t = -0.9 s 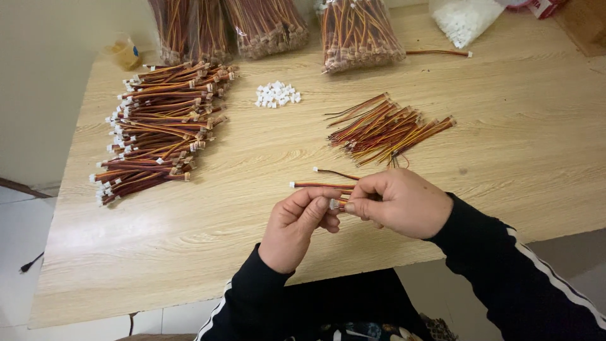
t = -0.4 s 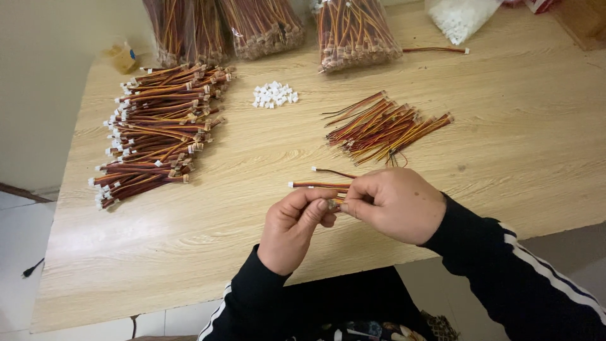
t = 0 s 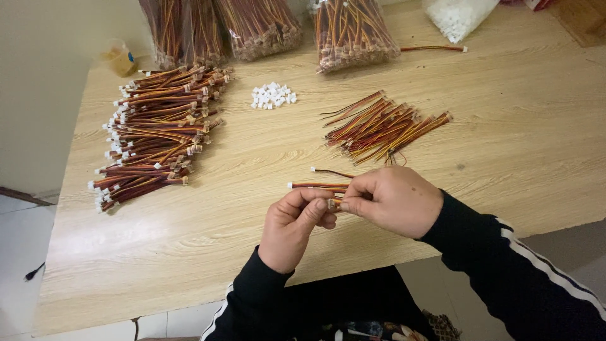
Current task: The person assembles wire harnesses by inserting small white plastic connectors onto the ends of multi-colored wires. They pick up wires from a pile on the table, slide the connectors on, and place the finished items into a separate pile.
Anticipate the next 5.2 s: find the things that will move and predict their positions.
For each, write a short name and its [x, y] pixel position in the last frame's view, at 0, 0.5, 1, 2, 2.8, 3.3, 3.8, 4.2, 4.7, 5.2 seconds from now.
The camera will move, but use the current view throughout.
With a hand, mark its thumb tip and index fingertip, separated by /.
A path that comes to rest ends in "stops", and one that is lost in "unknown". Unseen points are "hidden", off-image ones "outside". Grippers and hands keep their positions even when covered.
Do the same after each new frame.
multi-colored wire harness with white connector: [339, 204] [338, 203] [338, 203] [338, 200] [333, 196] [333, 195] [330, 194] [332, 194] [350, 187] [332, 184]
left hand: [324, 199]/[331, 194] [326, 202]/[331, 195] [330, 203]/[333, 197] [331, 201]/[333, 194] [323, 196]/[327, 191] [321, 196]/[327, 189] [320, 195]/[324, 189] [324, 194]/[328, 188] [310, 188]/[314, 185] [302, 188]/[299, 178]
right hand: [349, 204]/[356, 210] [345, 203]/[349, 207] [347, 203]/[351, 208] [343, 199]/[351, 207] [339, 196]/[351, 203] [339, 197]/[345, 203] [337, 195]/[343, 202] [337, 195]/[345, 203] [389, 141]/[384, 143] [440, 127]/[443, 113]

